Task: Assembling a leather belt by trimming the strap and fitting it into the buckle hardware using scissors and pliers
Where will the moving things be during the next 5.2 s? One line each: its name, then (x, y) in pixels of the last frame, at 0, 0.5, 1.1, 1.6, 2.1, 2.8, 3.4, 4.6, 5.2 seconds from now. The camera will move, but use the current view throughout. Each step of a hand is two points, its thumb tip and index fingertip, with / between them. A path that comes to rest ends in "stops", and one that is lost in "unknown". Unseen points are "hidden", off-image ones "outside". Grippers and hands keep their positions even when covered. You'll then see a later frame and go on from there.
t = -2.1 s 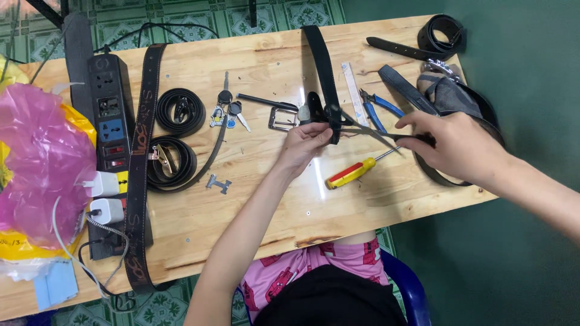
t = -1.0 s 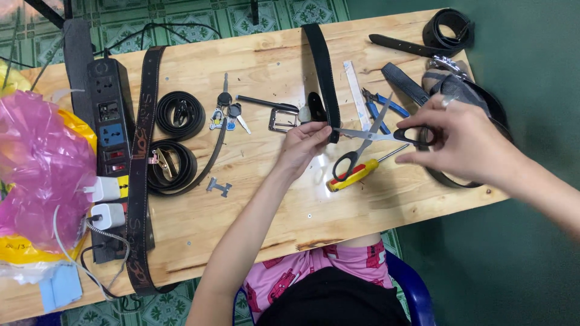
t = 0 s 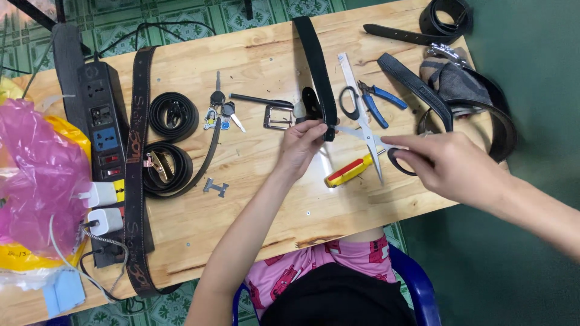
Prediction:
black leather belt strap: (320, 78) (315, 76) (314, 71) (317, 69) (320, 70) (319, 64) (322, 66) stops
black-handled scissors: (369, 138) (408, 104) (373, 89) (373, 83) stops
left hand: (325, 128)/(326, 123) (317, 124)/(316, 120) (322, 123)/(324, 120) (320, 119)/(320, 108) (327, 125)/(324, 111) (322, 120)/(319, 106) stops
right hand: (401, 157)/(383, 142) (442, 129)/(430, 114) (387, 103)/(387, 100) (330, 115)/(334, 102) (331, 120)/(335, 112) (329, 113)/(327, 110) (333, 117)/(335, 117) (333, 114)/(335, 110) (344, 117)/(340, 101)

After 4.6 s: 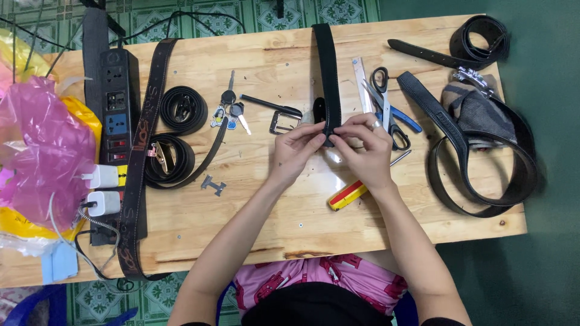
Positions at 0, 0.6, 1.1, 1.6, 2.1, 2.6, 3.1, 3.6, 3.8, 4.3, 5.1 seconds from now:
black leather belt strap: (330, 85) (332, 85) (332, 84) (327, 84) (328, 84) (332, 85) (323, 87) (317, 89) (323, 87) (313, 86) (303, 90)
yellow and red screwdriver: (357, 189) (357, 189) (357, 189) (357, 189) (357, 189) (357, 189) (357, 189) (357, 189) (357, 189) (357, 189) (502, 126)
left hand: (324, 136)/(324, 123) (326, 137)/(325, 123) (326, 137)/(326, 123) (327, 139)/(321, 119) (322, 138)/(326, 120) (318, 135)/(321, 129) (320, 143)/(321, 138) (331, 151)/(323, 139) (337, 147)/(328, 122) (330, 134)/(325, 126) (327, 137)/(325, 126)
right hand: (334, 134)/(336, 130) (347, 136)/(346, 120) (338, 133)/(343, 123) (336, 133)/(342, 130) (317, 154)/(320, 150) (328, 139)/(328, 126) (318, 152)/(328, 137) (330, 148)/(334, 143) (335, 141)/(334, 137) (358, 138)/(363, 132) (487, 140)/(500, 117)

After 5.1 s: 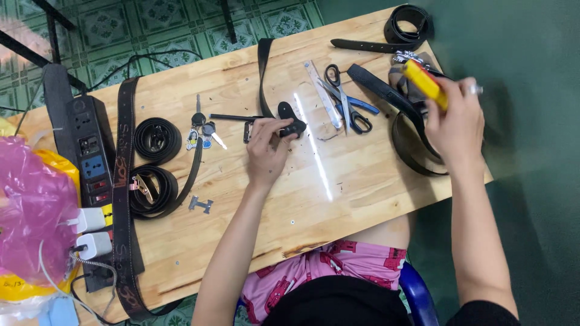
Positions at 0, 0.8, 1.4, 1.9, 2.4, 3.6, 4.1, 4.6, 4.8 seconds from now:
black leather belt strap: (263, 96) (267, 101) (262, 99) (261, 93) (245, 84) (241, 85) (238, 85) (227, 88) (230, 87)
yellow and red screwdriver: (435, 91) (420, 90) stops
blue-handled cutting pliers: (354, 104) (350, 104) (345, 109) (342, 115) (311, 131) (316, 130) (310, 132) stops
left hand: (294, 133)/(290, 123) (310, 152)/(307, 139) (300, 146)/(297, 134) (291, 133)/(288, 123) (280, 123)/(277, 113) stops
right hand: (429, 106)/(433, 84) (364, 124)/(365, 110) (334, 134)/(344, 122) (339, 124)/(331, 98) (301, 133)/(299, 105) (304, 126)/(298, 114) (297, 133)/(298, 109) (295, 134)/(297, 113) (299, 134)/(299, 118)

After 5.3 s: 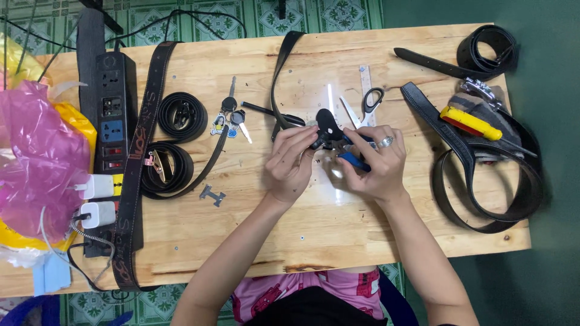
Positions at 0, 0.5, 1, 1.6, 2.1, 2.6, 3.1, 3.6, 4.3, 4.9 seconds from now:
black leather belt strap: (274, 92) (272, 92) (276, 94) (277, 93) (281, 94) (284, 95) (317, 95) (325, 97) (321, 99) (314, 102)
blue-handled cutting pliers: (351, 156) (349, 155) (353, 158) (352, 158) (356, 158) (363, 149) (370, 151) (361, 152) (365, 143) (366, 155)
left hand: (320, 142)/(320, 133) (320, 142)/(325, 137) (325, 147)/(327, 138) (325, 149)/(326, 138) (327, 151)/(330, 138) (332, 153)/(330, 138) (336, 156)/(317, 134) (328, 150)/(326, 133) (333, 155)/(335, 147) (327, 148)/(327, 152)
right hand: (336, 156)/(344, 129) (336, 156)/(343, 131) (341, 160)/(343, 141) (339, 160)/(345, 132) (345, 161)/(347, 138) (355, 149)/(354, 131) (342, 151)/(355, 139) (338, 152)/(346, 136) (339, 157)/(350, 137) (336, 159)/(350, 140)

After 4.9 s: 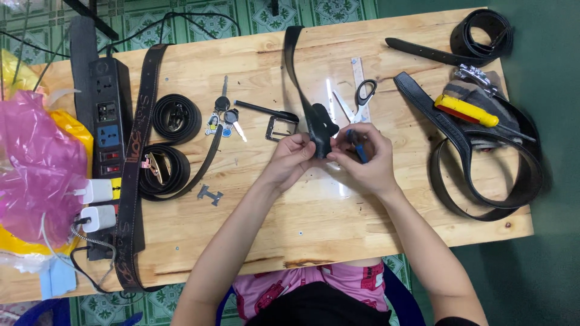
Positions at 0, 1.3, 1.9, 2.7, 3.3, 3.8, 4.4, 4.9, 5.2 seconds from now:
black leather belt strap: (302, 96) (288, 99) stops
blue-handled cutting pliers: (356, 147) (346, 149) (343, 151) (346, 150) (341, 151) (342, 154) (343, 153) (340, 153) (345, 150)
left hand: (317, 142)/(318, 146) (312, 142)/(319, 133) (316, 143)/(315, 131) stops
right hand: (326, 152)/(340, 133) (338, 148)/(340, 130) (338, 149)/(338, 129) (334, 145)/(339, 129) (327, 147)/(334, 129) (329, 149)/(337, 136) (333, 150)/(335, 130) (328, 152)/(335, 139) (327, 151)/(329, 139)

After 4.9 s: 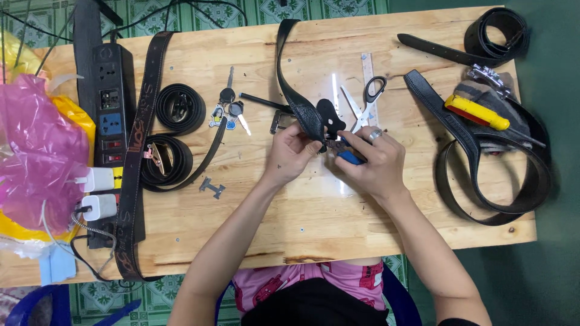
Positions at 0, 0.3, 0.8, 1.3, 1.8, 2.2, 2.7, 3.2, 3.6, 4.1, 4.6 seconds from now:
black leather belt strap: (291, 93) (291, 94) (302, 89) (306, 86) (312, 85) (313, 84) (308, 85) (326, 91) (334, 88) (324, 87) (321, 91)
blue-handled cutting pliers: (346, 151) (351, 149) (354, 143) (356, 140) (349, 144) (353, 140) (355, 147) (371, 131) (375, 132) (367, 136) (366, 136)
left hand: (324, 142)/(320, 127) (325, 141)/(323, 126) (322, 135)/(325, 123) (333, 143)/(329, 124) (325, 141)/(325, 130) (326, 141)/(326, 130) (327, 142)/(321, 135) (344, 165)/(348, 164) (340, 153)/(336, 140) (327, 142)/(328, 142) (328, 147)/(324, 149)
right hand: (334, 150)/(342, 137) (334, 149)/(336, 137) (343, 142)/(347, 123) (342, 140)/(348, 125) (343, 141)/(347, 122) (350, 140)/(352, 119) (330, 149)/(335, 132) (343, 140)/(351, 127) (347, 139)/(360, 123) (341, 145)/(353, 129) (338, 147)/(346, 132)

